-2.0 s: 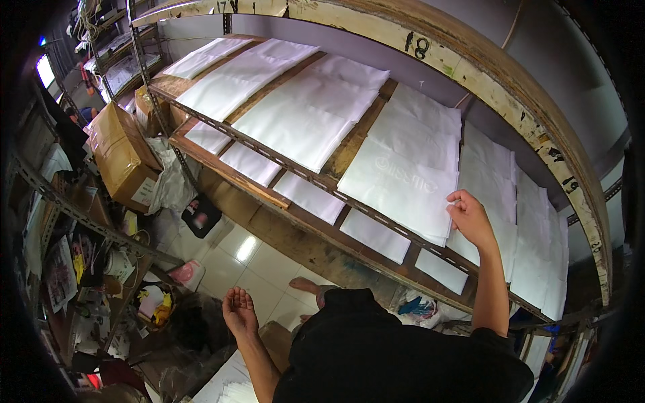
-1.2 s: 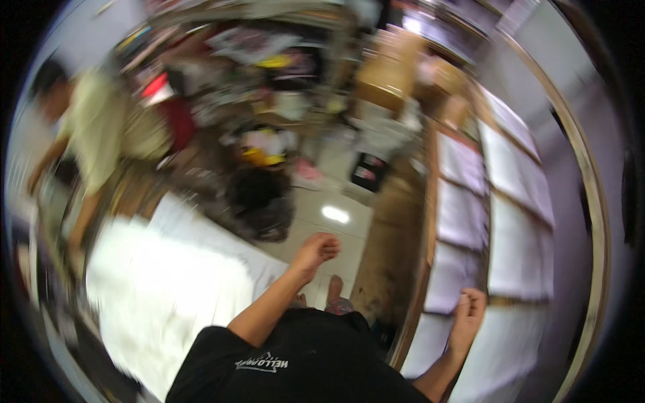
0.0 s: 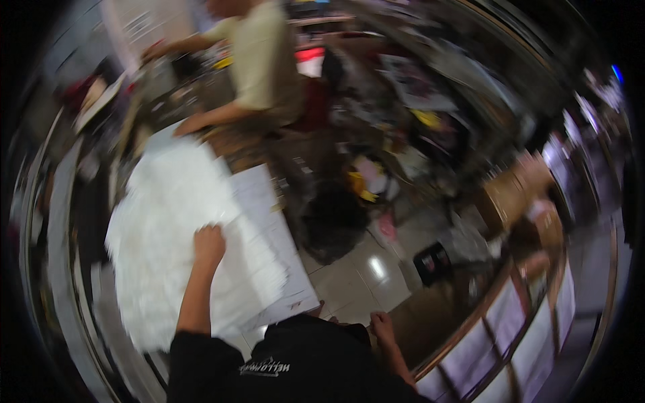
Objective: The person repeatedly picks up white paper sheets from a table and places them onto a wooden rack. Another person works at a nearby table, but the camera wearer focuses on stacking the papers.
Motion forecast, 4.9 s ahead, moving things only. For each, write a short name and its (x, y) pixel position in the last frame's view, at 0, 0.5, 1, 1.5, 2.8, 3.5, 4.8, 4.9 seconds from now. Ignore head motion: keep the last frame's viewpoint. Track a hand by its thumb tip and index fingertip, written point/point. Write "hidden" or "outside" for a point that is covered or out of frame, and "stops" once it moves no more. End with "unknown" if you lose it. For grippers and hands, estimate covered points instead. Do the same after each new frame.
white paper sheet: (207, 207) (378, 255) (501, 364) outside hidden hidden hidden hidden
left hand: (217, 235)/(217, 233) (361, 272)/(363, 269) (382, 306)/(385, 298) (348, 317)/(344, 313) (381, 321)/(382, 314) (259, 262)/(246, 247) (239, 251)/(230, 243) (233, 242)/(225, 233)
right hand: (371, 314)/(369, 314) (366, 265)/(366, 264) (521, 383)/(523, 381) unknown

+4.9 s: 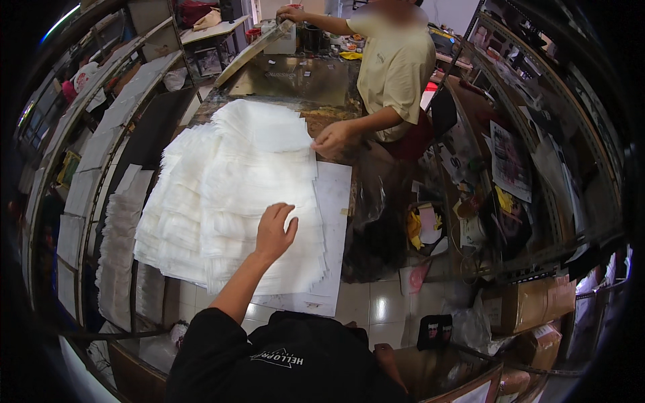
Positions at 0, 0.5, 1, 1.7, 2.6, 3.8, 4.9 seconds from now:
white paper sheet: (277, 131) (284, 167) (294, 178) (315, 206) outside hidden hidden
left hand: (295, 220)/(292, 207) (291, 200)/(291, 197) (284, 209)/(286, 206) (307, 227)/(301, 225) (383, 335)/(386, 331) (364, 337)/(369, 331) (300, 265)/(295, 244)
right hand: (375, 345)/(376, 347) (367, 347)/(367, 348) (367, 326)/(365, 325) (347, 294)/(353, 286) unknown

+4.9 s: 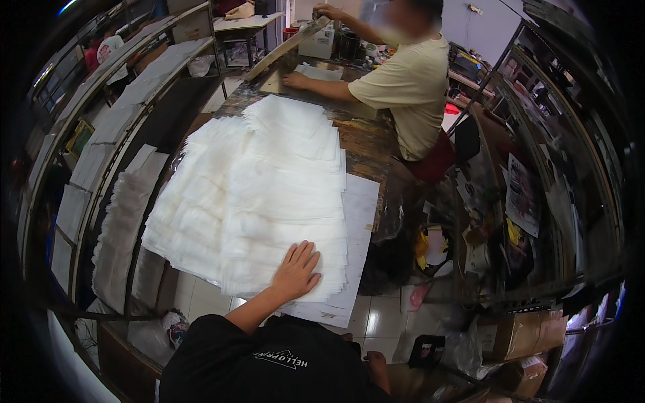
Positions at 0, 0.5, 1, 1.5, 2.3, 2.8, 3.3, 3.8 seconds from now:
white paper sheet: (321, 73) (321, 73) (321, 73) (313, 163) outside outside outside outside
left hand: (319, 275)/(317, 253) (319, 273)/(317, 253) (322, 214)/(324, 199) (298, 187)/(298, 188) (389, 371)/(402, 372) (388, 357)/(395, 357) (381, 357)/(385, 356) (378, 356)/(382, 354)
right hand: (369, 351)/(367, 352) (370, 348)/(369, 349) (370, 356)/(369, 356) (366, 357)/(362, 359) outside/(429, 402) unknown

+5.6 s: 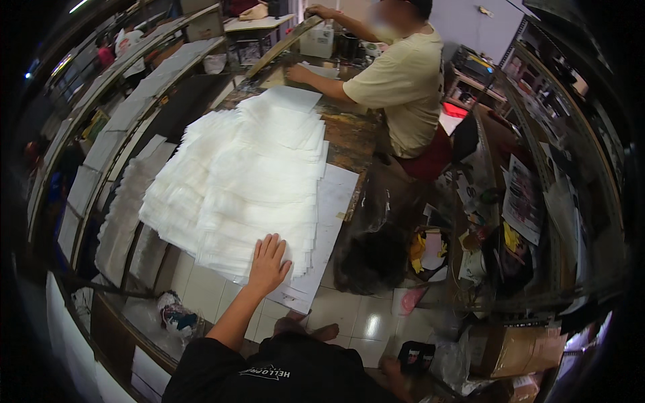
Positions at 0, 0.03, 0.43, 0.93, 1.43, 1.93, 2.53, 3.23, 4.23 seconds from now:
white paper sheet: (321, 71) (321, 71) (321, 71) (321, 71) (283, 135) (324, 171) (471, 373) hidden hidden
left hand: (286, 264)/(280, 242) (286, 264)/(281, 243) (286, 260)/(279, 239) (285, 235)/(280, 220) (269, 164)/(270, 156) (300, 176)/(298, 175) (421, 335)/(425, 330) (339, 319)/(336, 315) (335, 318)/(330, 315)
right hand: (378, 361)/(379, 360) (383, 358)/(384, 357) (385, 342)/(384, 345) (377, 350)/(378, 352) (371, 343)/(373, 346) (376, 311)/(375, 310) (439, 335)/(438, 334) unknown

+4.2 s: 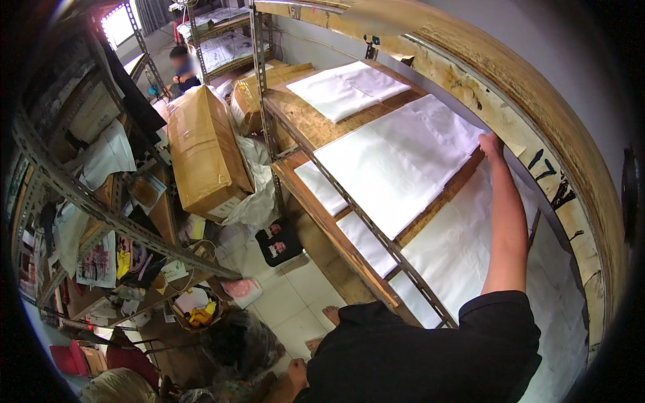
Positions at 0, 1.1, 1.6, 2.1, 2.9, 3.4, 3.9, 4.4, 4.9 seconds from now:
white paper sheet: (443, 126) hidden hidden hidden hidden (379, 226) (379, 226) hidden hidden
white paper sheet: hidden hidden hidden hidden outside outside (233, 334) (381, 134) (428, 139)
left hand: (300, 359)/(302, 363) outside outside outside outside outside (257, 372)/(241, 365) (270, 374)/(263, 369) (274, 370)/(267, 365)
right hand: (479, 134)/(480, 140) (280, 308)/(285, 308) (279, 323)/(281, 321) (300, 330)/(298, 324) (300, 328)/(300, 323) (254, 394)/(245, 388) (241, 319)/(238, 314) (439, 135)/(439, 134) (461, 154)/(464, 151)

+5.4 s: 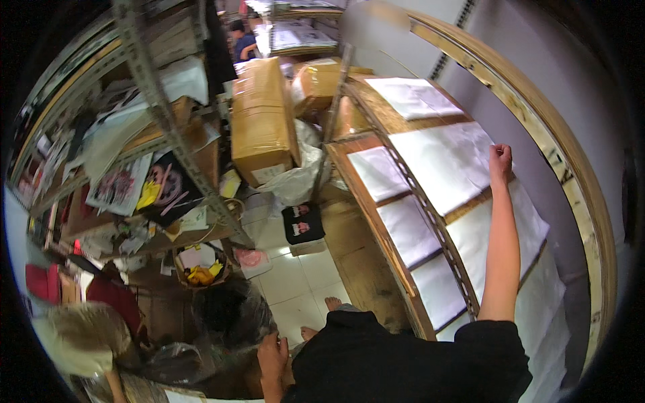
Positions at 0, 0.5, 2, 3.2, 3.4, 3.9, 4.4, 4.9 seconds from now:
white paper sheet: hidden hidden hidden outside outside outside (253, 317) (340, 182)
left hand: (284, 340)/(278, 333) (254, 358)/(242, 355) outside outside outside outside (268, 328)/(265, 327) outside/(369, 402)
right hand: (490, 147)/(493, 147) (299, 231)/(302, 234) (302, 344)/(299, 340) (304, 313)/(306, 306) (301, 325)/(302, 319) (261, 351)/(257, 345) (262, 318)/(262, 314) (439, 168)/(437, 161)

